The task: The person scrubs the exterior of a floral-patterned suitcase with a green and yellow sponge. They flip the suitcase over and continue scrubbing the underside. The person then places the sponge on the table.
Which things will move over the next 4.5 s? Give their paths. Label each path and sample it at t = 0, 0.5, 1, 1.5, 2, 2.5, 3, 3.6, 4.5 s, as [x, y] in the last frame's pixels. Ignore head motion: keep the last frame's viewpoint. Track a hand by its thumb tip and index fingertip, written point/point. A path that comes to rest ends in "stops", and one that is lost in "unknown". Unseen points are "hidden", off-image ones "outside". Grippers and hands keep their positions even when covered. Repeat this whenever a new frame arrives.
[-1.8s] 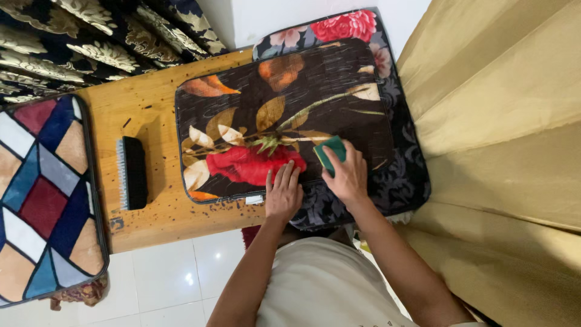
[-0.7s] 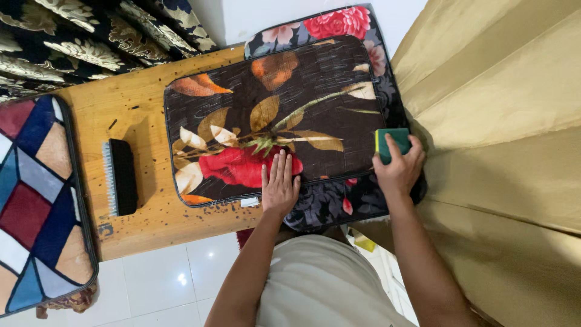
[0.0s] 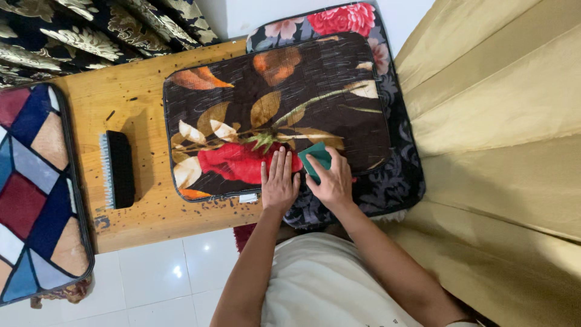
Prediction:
green and yellow sponge: [316, 159] [400, 146] [368, 155] [412, 163] [315, 129] [314, 105] [260, 106] [306, 78] [305, 63]
left hand: [297, 174]/[287, 151] [299, 173]/[290, 150] [339, 200]/[350, 184] [342, 204]/[347, 188] [290, 167]/[279, 147] [276, 144]/[265, 125] [263, 131]/[248, 112] [264, 132]/[255, 114] [264, 120]/[257, 103]
right hand: [308, 176]/[309, 156] [384, 156]/[395, 137] [356, 168]/[362, 148] [398, 167]/[413, 151] [308, 146]/[310, 126] [308, 121]/[307, 101] [260, 125]/[254, 106] [299, 93]/[305, 76] [298, 83]/[304, 60]

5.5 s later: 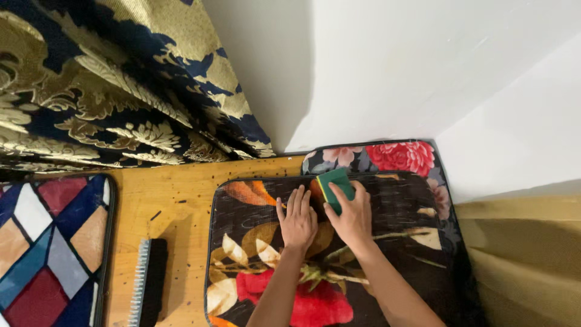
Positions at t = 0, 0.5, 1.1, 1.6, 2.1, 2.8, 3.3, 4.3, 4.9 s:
green and yellow sponge: [336, 187] [377, 171] [343, 174] [429, 172] [401, 169] [419, 166] [444, 169] [391, 182] [360, 200]
left hand: [310, 209]/[306, 191] [311, 202]/[309, 181] [312, 198]/[309, 177] [313, 195]/[310, 175] [370, 189]/[368, 167] [377, 185]/[370, 168] [377, 183]/[370, 165] [318, 214]/[311, 193] [317, 215]/[310, 194]
right hand: [326, 205]/[332, 184] [369, 189]/[372, 167] [337, 193]/[338, 172] [414, 185]/[427, 167] [390, 188]/[397, 168] [407, 183]/[418, 163] [432, 185]/[439, 166] [380, 199]/[386, 176] [353, 219]/[355, 198]

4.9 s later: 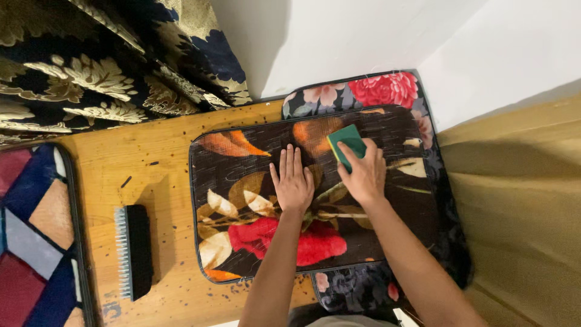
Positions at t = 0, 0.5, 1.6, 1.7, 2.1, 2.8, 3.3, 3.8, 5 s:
green and yellow sponge: [347, 145] [423, 133] [448, 153] [456, 158] [364, 181] [374, 186] [323, 219] [404, 209] [377, 237]
left hand: [305, 168]/[296, 148] [308, 168]/[298, 148] [376, 189]/[375, 170] [375, 193]/[372, 175] [322, 225]/[314, 207] [305, 235]/[296, 214] [313, 243]/[301, 220] [314, 245]/[303, 221] [338, 266]/[325, 243]
right hand: [341, 166]/[341, 144] [406, 149]/[421, 128] [432, 168]/[446, 148] [436, 172]/[452, 152] [356, 201]/[364, 176] [364, 201]/[371, 182] [318, 240]/[319, 221] [390, 222]/[405, 205] [373, 258]/[375, 239]

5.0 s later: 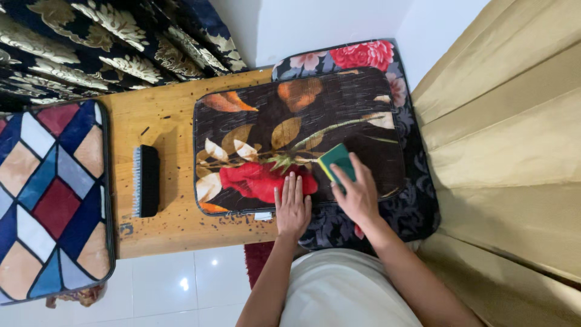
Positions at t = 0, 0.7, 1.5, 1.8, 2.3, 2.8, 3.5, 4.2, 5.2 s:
green and yellow sponge: [337, 164] [391, 156] [386, 169] [319, 191] [394, 186] [349, 193] [358, 194] [373, 186] [431, 200]
left hand: [308, 197]/[297, 177] [313, 198]/[301, 177] [311, 201]/[299, 178] [309, 201]/[297, 178] [309, 203]/[298, 179] [310, 204]/[298, 179] [346, 232]/[349, 213] [356, 230]/[352, 209] [357, 229]/[350, 209]
right hand: [334, 184]/[334, 165] [381, 175]/[387, 154] [374, 183]/[382, 165] [317, 209]/[314, 191] [381, 200]/[393, 181] [348, 213]/[346, 192] [355, 214]/[354, 199] [370, 207]/[373, 192] [421, 216]/[433, 187]

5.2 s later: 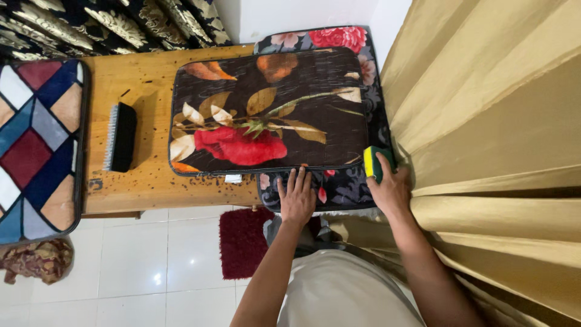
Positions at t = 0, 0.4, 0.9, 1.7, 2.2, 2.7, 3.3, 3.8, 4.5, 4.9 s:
green and yellow sponge: [379, 163] [315, 151] [286, 147] [283, 146] [281, 146] [343, 144] [339, 144] [369, 153] [384, 169] [370, 152]
left hand: [312, 191]/[308, 172] [284, 188]/[281, 169] [252, 171]/[251, 152] [258, 170]/[256, 144] [259, 168]/[256, 142] [260, 170]/[258, 143] [281, 176]/[278, 151] [297, 183]/[303, 161] [322, 191]/[328, 172] [321, 193]/[328, 174]
right hand: [368, 178]/[381, 152] [307, 171]/[313, 145] [286, 169]/[280, 142] [284, 169]/[278, 143] [278, 170]/[275, 142] [333, 162]/[340, 136] [333, 167]/[335, 139] [356, 173]/[367, 145] [373, 187]/[381, 161] [359, 170]/[369, 144]

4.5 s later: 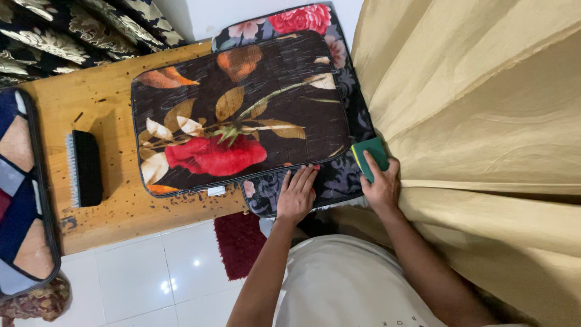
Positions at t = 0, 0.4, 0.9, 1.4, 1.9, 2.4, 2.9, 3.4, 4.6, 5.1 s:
green and yellow sponge: [370, 157] [354, 143] [347, 162] [250, 164] [264, 152] [295, 148] [271, 149] [319, 138] [229, 123] [280, 101]
left hand: [312, 191]/[314, 170] [311, 192]/[315, 172] [291, 197]/[298, 178] [233, 188]/[229, 168] [230, 185]/[227, 165] [232, 187]/[226, 165] [243, 186]/[243, 165] [270, 189]/[273, 174] [231, 158]/[225, 140] [224, 147]/[220, 132]
right hand: [362, 177]/[366, 151] [345, 163]/[351, 135] [333, 174]/[347, 153] [251, 184]/[245, 161] [259, 172]/[262, 148] [289, 169]/[291, 143] [266, 169]/[270, 145] [315, 156]/[318, 134] [227, 141]/[224, 119] [270, 117]/[275, 94]

